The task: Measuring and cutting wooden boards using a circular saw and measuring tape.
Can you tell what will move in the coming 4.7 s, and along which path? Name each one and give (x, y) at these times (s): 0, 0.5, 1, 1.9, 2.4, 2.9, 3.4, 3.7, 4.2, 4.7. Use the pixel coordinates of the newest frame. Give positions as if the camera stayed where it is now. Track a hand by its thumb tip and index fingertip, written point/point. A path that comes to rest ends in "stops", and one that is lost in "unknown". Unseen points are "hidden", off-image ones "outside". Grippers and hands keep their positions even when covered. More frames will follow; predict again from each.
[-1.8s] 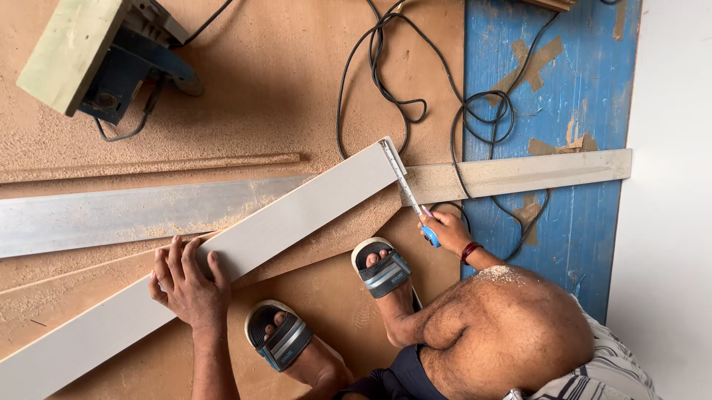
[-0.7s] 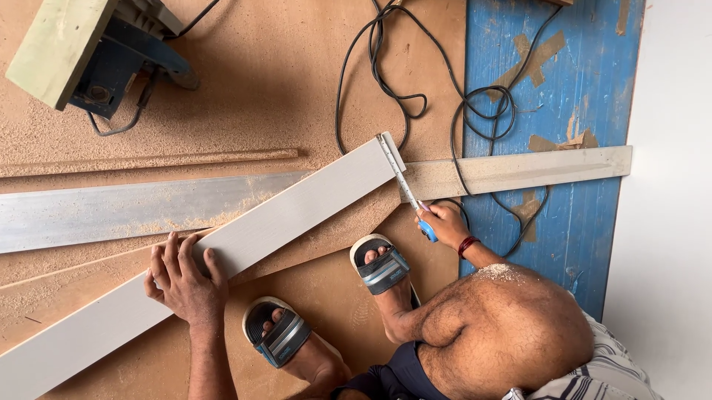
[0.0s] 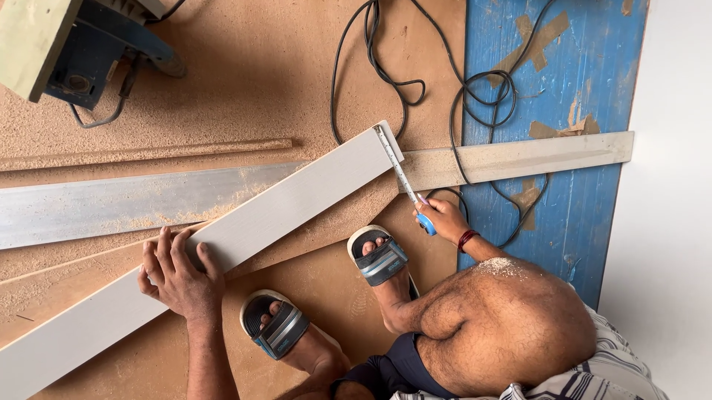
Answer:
long wooden plank with one white laminated face: (200, 260) (200, 261) (200, 261) (193, 262) (201, 255) (317, 184) (331, 172) (361, 153) (390, 136) (388, 136)
blue tape measure: (426, 223) (426, 223) (425, 222) (425, 219) (423, 220) (390, 242) (370, 256) (363, 271) (354, 292) (340, 295)
light purple pencil: (423, 200) (422, 200) (422, 199) (422, 197) (422, 197) (380, 219) (361, 237) (349, 248) (337, 270) (323, 273)
left hand: (200, 244)/(185, 232) (201, 244)/(185, 232) (200, 244)/(185, 232) (228, 277)/(171, 243) (174, 314)/(123, 272) (303, 233)/(275, 187) (165, 274)/(129, 281) (192, 275)/(182, 267) (262, 253)/(237, 232) (257, 256)/(239, 236)
right hand: (418, 205)/(415, 213) (418, 205)/(415, 212) (418, 204)/(415, 212) (418, 202)/(415, 210) (419, 202)/(414, 210) (382, 225)/(380, 230) (359, 240)/(358, 247) (349, 255)/(349, 263) (335, 277)/(341, 288) (321, 281)/(329, 291)

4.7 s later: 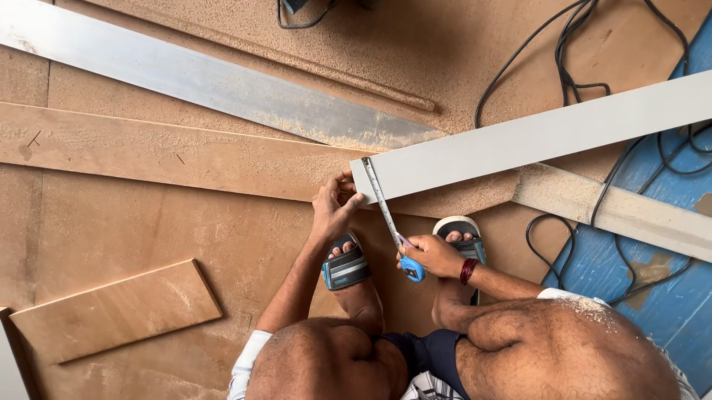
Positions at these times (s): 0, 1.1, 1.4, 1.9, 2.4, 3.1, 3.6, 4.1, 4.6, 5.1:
long wooden plank with one white laminated face: (542, 138) (537, 135) (539, 133) (564, 127) (547, 148) (501, 138) (403, 153) (382, 160) (362, 166) (371, 157)
blue tape measure: (412, 268) (400, 272) (399, 272) (450, 253) (448, 254) (448, 260) (452, 258) (443, 258) (438, 260) (435, 256)
light purple pencil: (405, 241) (392, 245) (390, 244) (444, 221) (436, 228) (436, 232) (438, 231) (431, 233) (426, 234) (424, 229)
left hand: (360, 196)/(352, 173) (358, 192)/(350, 170) (358, 192)/(350, 171) (376, 213)/(352, 153) (384, 231)/(376, 197) (351, 215)/(351, 228) (248, 209)/(255, 215) unknown
right hand: (401, 247)/(401, 260) (392, 250)/(387, 265) (391, 250)/(386, 266) (447, 228)/(429, 221) (443, 235)/(435, 239) (446, 239)/(436, 248) (447, 239)/(437, 246) (438, 241)/(431, 247) (437, 244)/(427, 248) (433, 235)/(424, 243)

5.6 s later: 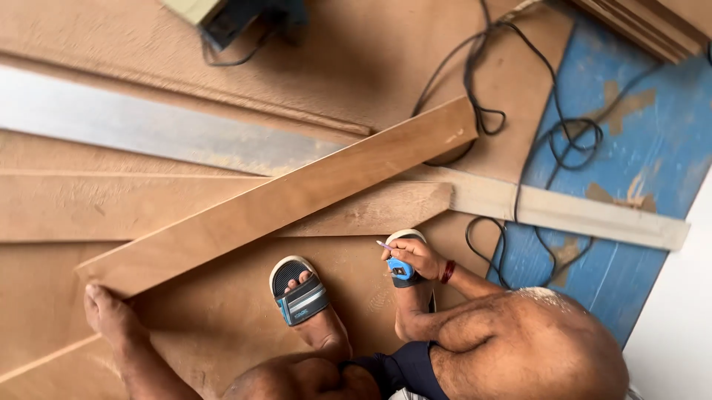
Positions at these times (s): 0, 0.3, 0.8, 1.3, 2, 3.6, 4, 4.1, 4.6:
long wooden plank with one white laminated face: (284, 200) (282, 199) (288, 195) (293, 194) (305, 201) hidden hidden hidden (185, 204)
blue tape measure: (399, 268) (400, 267) (398, 262) (402, 260) (396, 250) (416, 228) (419, 234) (427, 234) hidden
light purple pencil: (384, 246) (386, 243) (385, 238) (391, 236) (383, 224) (409, 211) (417, 207) (423, 204) (401, 209)
left hand: (94, 287)/(107, 283) (92, 285)/(105, 280) (104, 267)/(89, 267) (300, 208)/(276, 165) (301, 197)/(288, 183) unknown
right hand: (394, 250)/(386, 257) (394, 252)/(385, 258) (392, 247)/(384, 253) (395, 246)/(388, 251) (388, 232)/(382, 239) (414, 221)/(397, 214) (413, 217)/(406, 217) (418, 215)/(413, 217) (400, 218)/(407, 216)

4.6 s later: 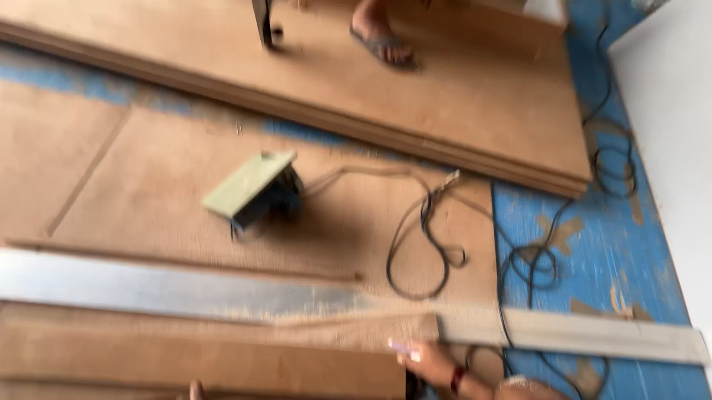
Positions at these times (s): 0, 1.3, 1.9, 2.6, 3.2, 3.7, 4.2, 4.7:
long wooden plank with one white laminated face: (198, 364) (240, 355) stops
blue tape measure: hidden (398, 340) (384, 331) (388, 339) (388, 338) (381, 331) stops
light purple pencil: (400, 348) (387, 333) (371, 326) (409, 317) (419, 342) (417, 332) (418, 348) (414, 354)
left hand: (186, 380)/(200, 379) outside outside/(385, 395) outside/(389, 374) (382, 387)/(387, 357) (383, 383)/(385, 342) stops
right hand: (400, 356)/(408, 355) (385, 353)/(392, 345) (371, 340)/(373, 336) (406, 320)/(399, 326) (409, 340)/(408, 354) (409, 335)/(405, 338) (416, 347)/(404, 346) (399, 356)/(398, 355)

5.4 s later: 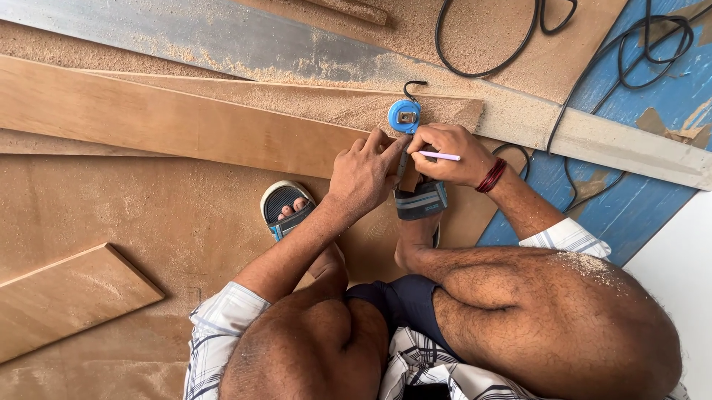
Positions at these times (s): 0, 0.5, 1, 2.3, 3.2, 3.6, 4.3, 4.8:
long wooden plank with one white laminated face: (207, 128) (207, 128) (207, 128) (207, 128) (207, 128) (208, 130) (389, 124) (362, 111)
blue tape measure: (405, 116) (405, 115) (405, 116) (407, 117) (443, 115) (455, 114) (456, 91) (181, 69)
light purple pencil: (437, 156) (438, 154) (440, 154) (424, 123) (455, 154) (458, 102) (478, 86) (190, 68)
left hand: (395, 180)/(406, 135) (396, 180)/(407, 134) (397, 180)/(407, 135) (402, 186)/(413, 145) (380, 186)/(394, 146) (196, 180)/(173, 94) (392, 155)/(402, 119) (154, 167)/(144, 157)
right hand: (415, 156)/(417, 150) (417, 154)/(416, 150) (418, 155)/(418, 150) (405, 129)/(402, 110) (439, 155)/(422, 143) (442, 115)/(445, 109) (443, 101)/(443, 80) (177, 86)/(183, 73)

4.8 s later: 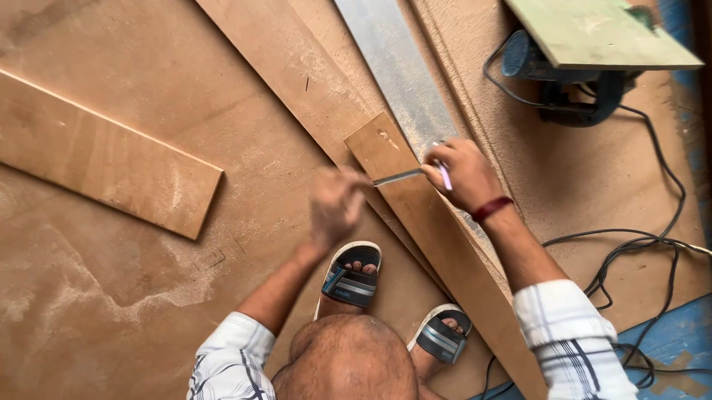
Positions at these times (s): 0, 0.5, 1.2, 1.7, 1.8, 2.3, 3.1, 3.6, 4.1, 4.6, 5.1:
blue tape measure: (437, 167) (423, 145) (421, 133) (413, 128) (411, 124) (414, 129) (403, 124) (414, 138) (405, 123) (412, 120) (406, 123)
light purple pencil: (443, 171) (429, 145) (427, 129) (417, 121) (417, 111) (425, 152) (417, 120) (419, 136) (411, 118) stops
left hand: (362, 189)/(369, 182) (369, 161)/(359, 125) (374, 168)/(380, 158) (381, 172)/(379, 159) (380, 171)/(380, 159) (379, 168)/(378, 157) (380, 171)/(378, 160) (380, 170)/(377, 160) (370, 155)/(370, 143) (370, 152)/(370, 143) (347, 157)/(366, 137)
right hand: (426, 171)/(434, 168) (414, 147)/(421, 144) (412, 135)/(418, 129) (394, 118)/(406, 118) (395, 105)/(401, 107) (408, 146)/(407, 139) (401, 123)/(399, 115) (405, 143)/(410, 134) (392, 125)/(403, 121) (399, 122)/(408, 119) (397, 122)/(403, 120)

